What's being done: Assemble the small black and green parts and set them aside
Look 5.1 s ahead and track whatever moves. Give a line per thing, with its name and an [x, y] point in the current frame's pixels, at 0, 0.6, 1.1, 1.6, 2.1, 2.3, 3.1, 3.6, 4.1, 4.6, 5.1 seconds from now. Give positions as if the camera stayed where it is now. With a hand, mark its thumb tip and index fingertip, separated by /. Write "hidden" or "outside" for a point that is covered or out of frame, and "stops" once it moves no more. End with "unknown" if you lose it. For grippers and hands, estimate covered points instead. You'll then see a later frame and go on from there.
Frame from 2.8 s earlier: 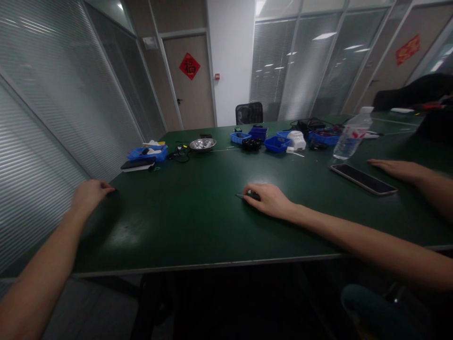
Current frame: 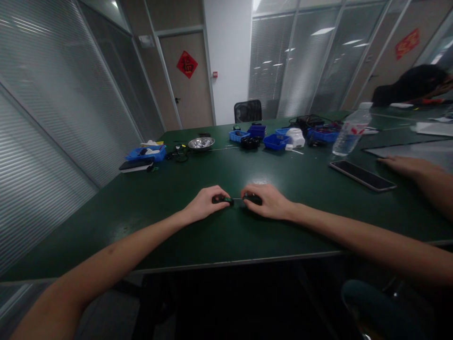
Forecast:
small black plastic part: [223, 200] [223, 200] [223, 200] [225, 202] [226, 202] [227, 203] [227, 203] [225, 199] [215, 194] stops
tiny green piece: [227, 199] [228, 199] [228, 200] [229, 202] [228, 202] [228, 203] hidden hidden [221, 206] stops
left hand: [229, 205]/[230, 202] [229, 205]/[230, 202] [230, 205]/[230, 202] [233, 210]/[232, 206] [233, 210]/[234, 201] [233, 210]/[235, 196] [233, 211]/[235, 193] [229, 204]/[232, 191] [212, 198]/[223, 191] [212, 198]/[225, 189] [214, 199]/[221, 195]

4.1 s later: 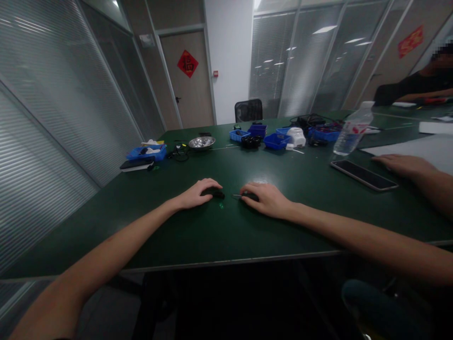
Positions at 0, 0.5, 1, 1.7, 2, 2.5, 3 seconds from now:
small black plastic part: [215, 193] [217, 195] [216, 194] [212, 199] [214, 200] [164, 180] [106, 187]
left hand: [212, 197]/[223, 190] [212, 197]/[225, 188] [214, 198]/[221, 194] [220, 208]/[227, 205] [220, 206]/[225, 204] [169, 186]/[169, 182] [113, 186]/[110, 187]

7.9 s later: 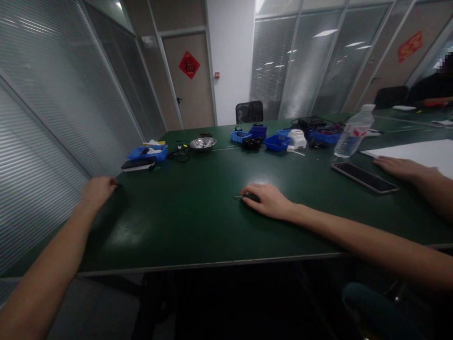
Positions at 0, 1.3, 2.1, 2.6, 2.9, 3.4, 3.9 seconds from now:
small black-handled screwdriver: [249, 196] [254, 198] [253, 205] [252, 206] [250, 207] [248, 209] [247, 209]
small black plastic part: [117, 185] [221, 202] [224, 210] stops
left hand: [117, 187]/[117, 185] [226, 208]/[224, 205] [229, 216]/[228, 212] stops
right hand: [244, 201]/[242, 197] [248, 202]/[244, 199] [249, 210]/[245, 208] [248, 212]/[243, 208] [248, 212]/[242, 208] [245, 216]/[239, 210] [244, 216]/[238, 211]

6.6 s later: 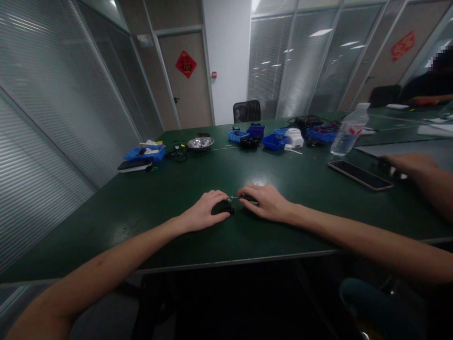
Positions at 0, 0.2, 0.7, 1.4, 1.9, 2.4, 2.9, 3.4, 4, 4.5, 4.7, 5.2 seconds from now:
small black plastic part: [223, 207] [223, 207] [223, 207] [223, 207] [223, 207] [227, 210] [152, 179] [130, 182] [105, 186] stops
left hand: [230, 216]/[232, 203] [230, 216]/[233, 204] [230, 216]/[234, 204] [230, 216]/[234, 203] [228, 214]/[231, 209] [225, 211]/[237, 209] [151, 183]/[155, 179] unknown

